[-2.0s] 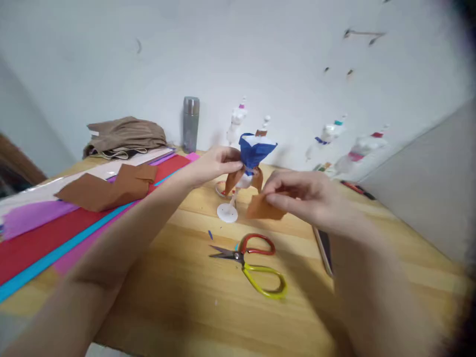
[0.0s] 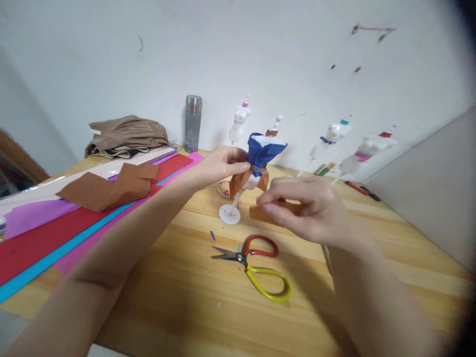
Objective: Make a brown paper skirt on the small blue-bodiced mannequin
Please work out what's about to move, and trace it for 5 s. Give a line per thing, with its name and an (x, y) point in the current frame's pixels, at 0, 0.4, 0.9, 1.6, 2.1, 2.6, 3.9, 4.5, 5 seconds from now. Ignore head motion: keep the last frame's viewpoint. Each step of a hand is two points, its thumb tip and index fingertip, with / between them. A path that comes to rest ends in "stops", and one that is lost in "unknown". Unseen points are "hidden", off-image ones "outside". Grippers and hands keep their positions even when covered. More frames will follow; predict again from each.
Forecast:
small brown paper piece: (269, 212) (295, 202) (281, 201) (279, 199) (280, 199) (279, 204) (316, 198) (282, 191) (270, 193)
right hand: (264, 200)/(267, 211) (280, 179)/(283, 182) (260, 172)/(267, 180) (266, 171)/(271, 179) (266, 171)/(271, 179) (261, 174)/(266, 181) (299, 169)/(291, 165) (278, 185)/(278, 165) (265, 186)/(274, 178)

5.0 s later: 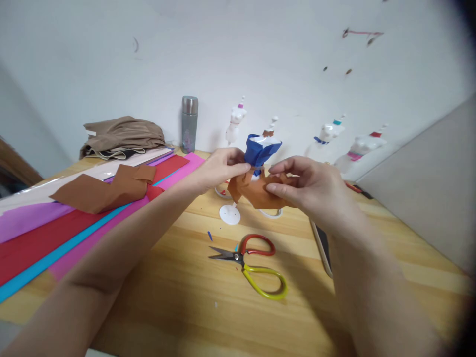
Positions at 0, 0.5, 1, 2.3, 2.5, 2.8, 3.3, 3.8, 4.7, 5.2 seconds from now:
small brown paper piece: (265, 192) (277, 201) (264, 202) (264, 196) (263, 195) (261, 193) (261, 196) (266, 192) (298, 209) (284, 199)
right hand: (260, 186)/(269, 178) (259, 186)/(270, 180) (263, 184)/(265, 173) (260, 178)/(262, 180) (262, 176)/(263, 179) (261, 175)/(266, 180) (257, 173)/(266, 179) (265, 172)/(274, 179) (283, 188)/(292, 192) unknown

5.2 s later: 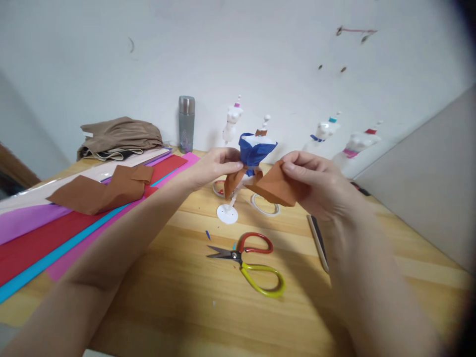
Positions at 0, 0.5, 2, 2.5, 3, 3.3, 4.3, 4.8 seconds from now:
small mannequin with blue bodice: (248, 171) (247, 167) (251, 158) stops
small brown paper piece: (279, 197) (267, 188) (278, 186) (261, 178) (256, 178) (250, 175) (272, 192) (257, 196)
left hand: (245, 168)/(247, 165) (244, 167)/(247, 165) (226, 150)/(223, 161) (254, 180)/(221, 186) (238, 181)/(218, 182) (239, 172)/(222, 178) (245, 171)/(248, 168) (251, 191)/(237, 187)

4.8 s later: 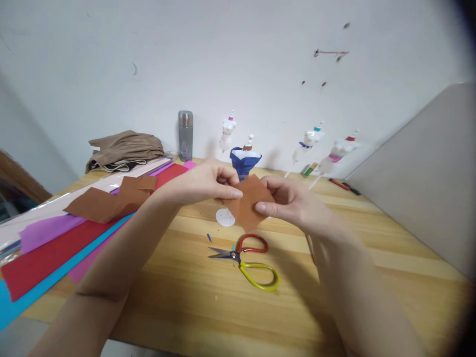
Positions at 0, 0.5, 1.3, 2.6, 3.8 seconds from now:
small brown paper piece: (249, 202) (254, 189) (245, 194) (247, 194) (251, 208)
left hand: (243, 198)/(232, 195) (239, 189)/(229, 193) (234, 195)/(220, 199) (235, 194)/(220, 198) (245, 208)/(227, 211)
right hand: (248, 207)/(253, 202) (254, 188)/(266, 189) (250, 185)/(260, 191) (251, 182)/(262, 188) (249, 202)/(259, 210)

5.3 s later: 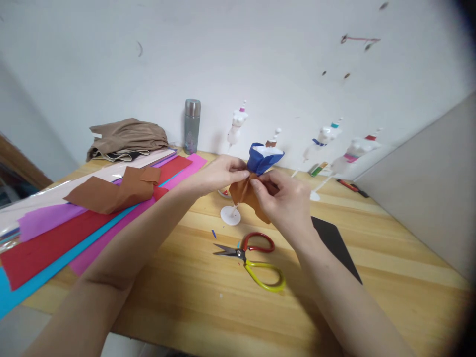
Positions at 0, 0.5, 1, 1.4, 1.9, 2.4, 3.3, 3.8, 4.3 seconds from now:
small brown paper piece: (255, 197) (261, 200) (259, 199) (261, 200) stops
right hand: (252, 181)/(258, 191) (258, 182)/(261, 190) (256, 181)/(263, 191) (256, 180)/(262, 190) (256, 181)/(260, 190) (262, 182)/(268, 190) (279, 173)/(275, 180) (266, 180)/(270, 185) (265, 181)/(272, 184)

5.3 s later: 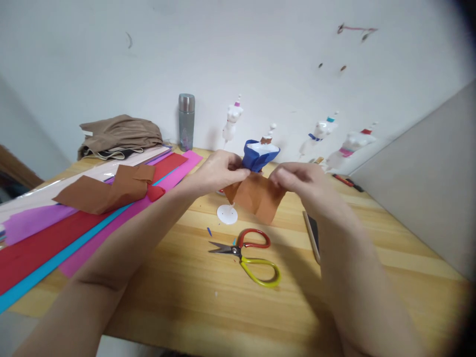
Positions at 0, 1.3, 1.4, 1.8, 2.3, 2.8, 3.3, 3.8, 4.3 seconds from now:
right hand: (265, 171)/(274, 186) (255, 178)/(261, 184) (256, 178)/(261, 184) (257, 178)/(262, 185) (255, 176)/(265, 183) (259, 180)/(271, 183) (260, 182)/(265, 186) (259, 179)/(269, 181) (255, 178)/(264, 175)

